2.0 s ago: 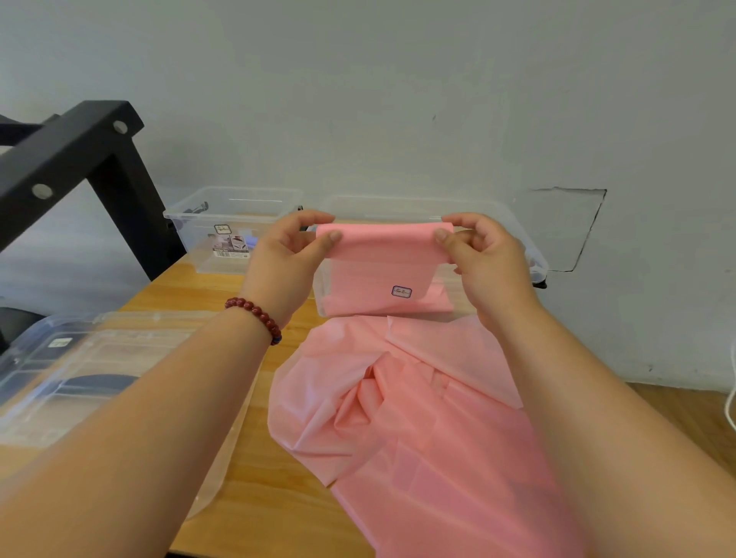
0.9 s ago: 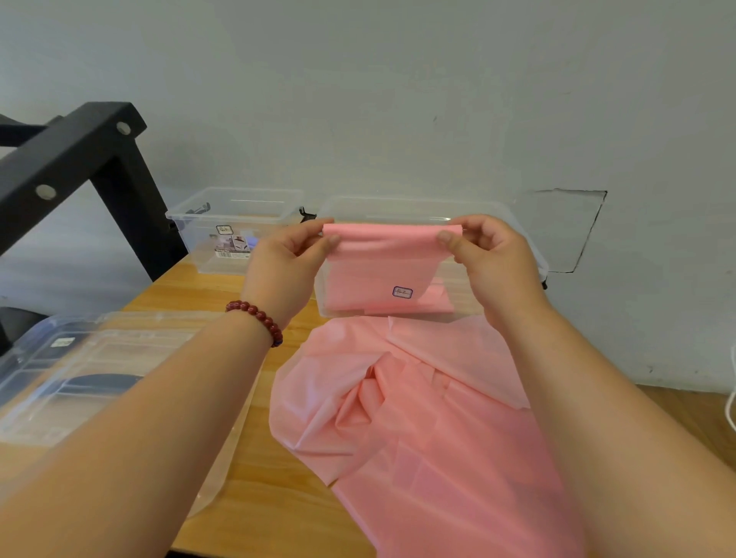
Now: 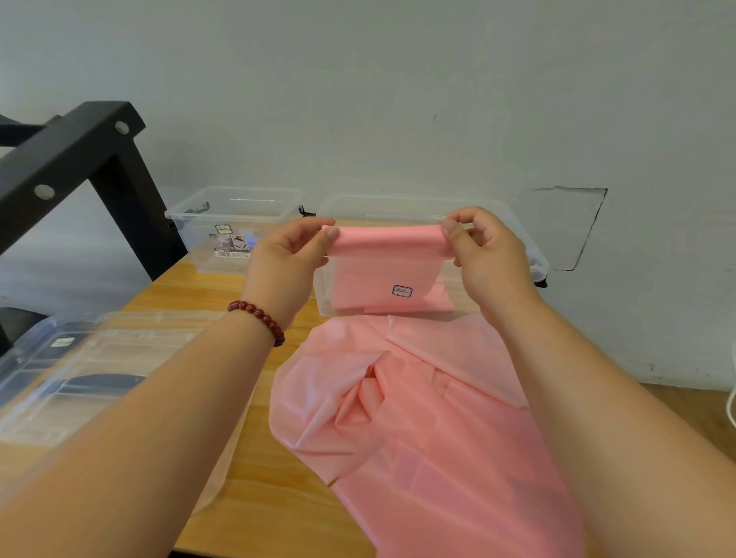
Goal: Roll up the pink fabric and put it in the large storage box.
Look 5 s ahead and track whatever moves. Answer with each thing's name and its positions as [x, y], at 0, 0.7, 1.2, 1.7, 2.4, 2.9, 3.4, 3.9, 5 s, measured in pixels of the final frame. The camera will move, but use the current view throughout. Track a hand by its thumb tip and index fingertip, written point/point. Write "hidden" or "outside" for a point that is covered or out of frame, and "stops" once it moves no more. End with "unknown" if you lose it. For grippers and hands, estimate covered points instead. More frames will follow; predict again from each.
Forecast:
left hand: [327, 228]/[333, 220] [345, 241]/[342, 225] [336, 228]/[335, 219] [331, 235]/[332, 225] [335, 231]/[335, 230] [331, 239]/[331, 218] [333, 241]/[326, 216] [325, 239]/[330, 222] [331, 241]/[325, 215]
right hand: [445, 218]/[444, 223] [446, 217]/[445, 228] [437, 233]/[440, 238] [430, 241]/[434, 230] [443, 218]/[441, 234] [432, 235]/[436, 232] [433, 233]/[438, 222] [431, 234]/[437, 216] [438, 227]/[445, 214]

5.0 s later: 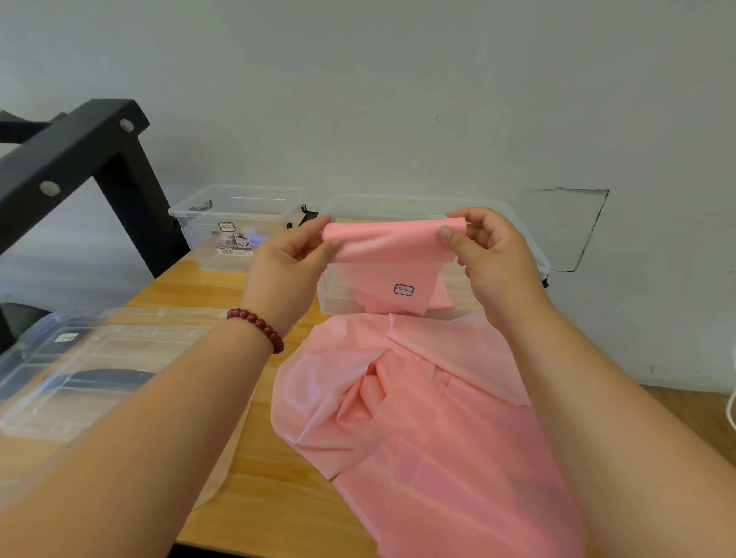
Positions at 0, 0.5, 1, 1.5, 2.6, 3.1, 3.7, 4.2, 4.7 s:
left hand: [334, 238]/[328, 213] [321, 224]/[328, 214] [330, 226]/[334, 211] [338, 231]/[336, 210] [334, 234]/[343, 225] [342, 244]/[334, 217] [337, 235]/[330, 206] [335, 229]/[329, 210] [343, 232]/[334, 210]

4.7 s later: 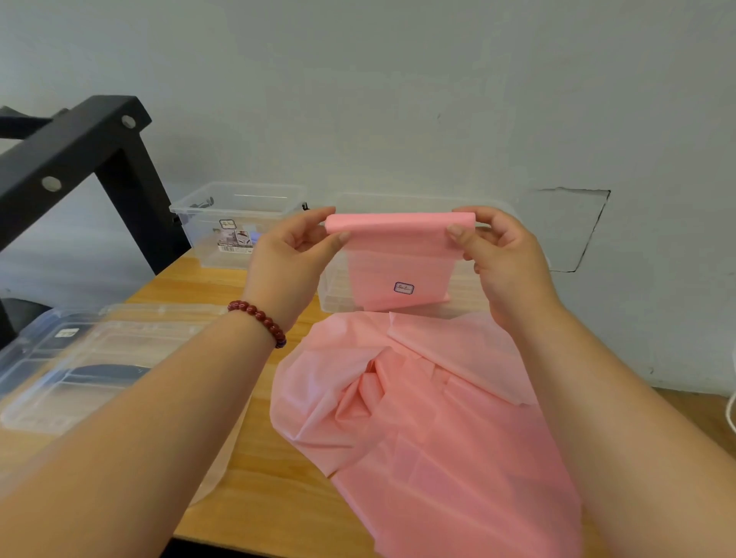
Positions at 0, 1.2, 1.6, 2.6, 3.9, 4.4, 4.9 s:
left hand: [344, 230]/[335, 207] [333, 214]/[338, 199] [339, 220]/[337, 205] [345, 223]/[348, 213] [344, 215]/[353, 207] [355, 219]/[358, 202] [350, 210]/[334, 181]
right hand: [452, 225]/[454, 210] [451, 211]/[448, 213] [468, 203]/[462, 208] [454, 218]/[452, 210] [452, 221]/[459, 191] [449, 214]/[464, 185] [456, 212]/[464, 192]

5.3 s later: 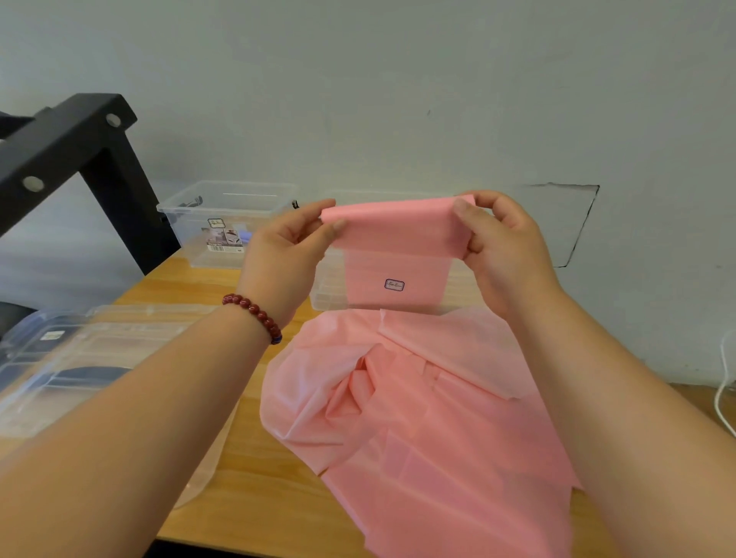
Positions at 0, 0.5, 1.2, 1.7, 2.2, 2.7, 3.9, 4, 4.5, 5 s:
pink fabric strip: [399, 236] [399, 235] [390, 239] [391, 238] [392, 234] [392, 234] [390, 235] [389, 236] [387, 237] [384, 241]
left hand: [339, 219]/[335, 196] [334, 212]/[335, 201] [331, 215]/[328, 201] [335, 221]/[343, 207] [326, 213]/[340, 207] [336, 211]/[350, 213] [332, 222]/[323, 198] [330, 217]/[327, 198] [325, 213]/[330, 198] [326, 218]/[325, 202]
right hand: [452, 206]/[455, 202] [456, 194]/[453, 195] [443, 207]/[442, 197] [441, 210]/[446, 205] [434, 217]/[446, 182] [435, 211]/[447, 180] [440, 199]/[443, 215] [439, 199]/[442, 212] [433, 217]/[437, 207] [427, 231]/[434, 208]

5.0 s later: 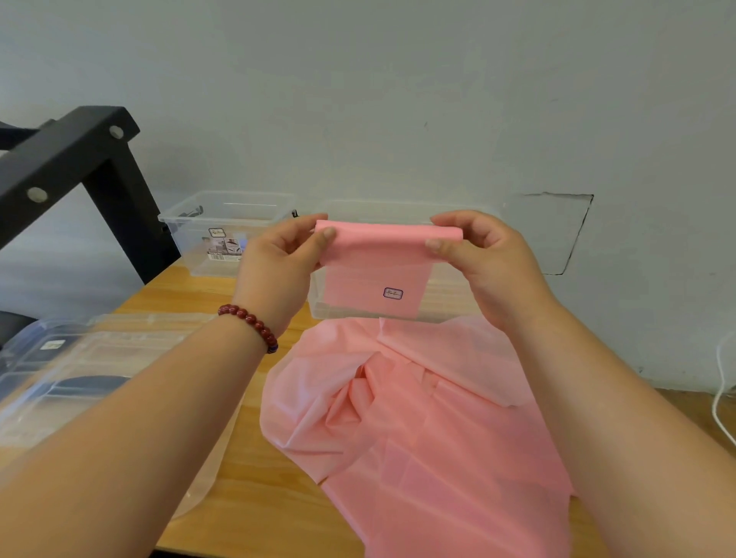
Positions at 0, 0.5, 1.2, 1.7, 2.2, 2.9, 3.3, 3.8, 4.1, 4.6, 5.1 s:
pink fabric strip: [383, 251] [384, 254] [383, 254] [382, 258] [378, 274] [375, 266] [380, 267] [380, 262] [376, 262] [377, 257] [368, 256]
left hand: [326, 229]/[325, 213] [334, 231]/[337, 224] [337, 237]/[334, 223] [333, 233]/[334, 220] [332, 240]/[330, 224] [334, 243]/[332, 218] [340, 252]/[334, 221] [333, 248]/[331, 227] [326, 239]/[327, 229] [333, 244]/[332, 234] [330, 247]/[330, 235]
right hand: [425, 242]/[432, 219] [425, 239]/[432, 218] [425, 240]/[433, 216] [421, 247]/[428, 219] [421, 242]/[426, 228] [425, 238]/[418, 238] [423, 236]/[424, 234] [421, 232]/[422, 234] [412, 241]/[420, 221] [415, 237]/[418, 223] [405, 242]/[401, 237]

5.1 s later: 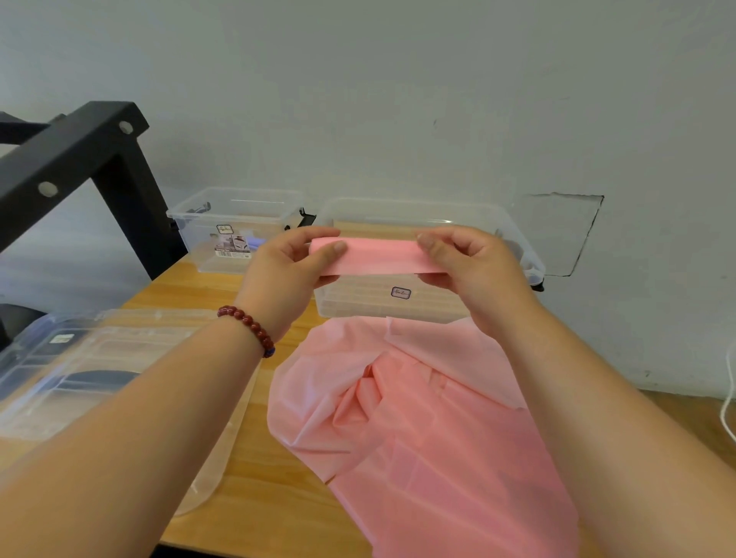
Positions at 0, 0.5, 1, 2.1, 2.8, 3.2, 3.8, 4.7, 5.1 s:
pink fabric strip: [378, 255] [372, 252] [369, 245] [367, 234] [362, 259] [366, 286] [362, 292] [366, 304] [363, 302]
left hand: [340, 246]/[339, 233] [330, 247]/[331, 230] [315, 227]/[313, 202] [327, 258]/[323, 240] [327, 259]/[324, 242] stops
right hand: [416, 241]/[412, 236] [411, 257]/[413, 237] [407, 248]/[410, 237] [400, 237]/[400, 227] [399, 265]/[396, 263] [408, 279]/[400, 283] [404, 284]/[396, 281] [396, 290]/[399, 292] [400, 293]/[396, 300]

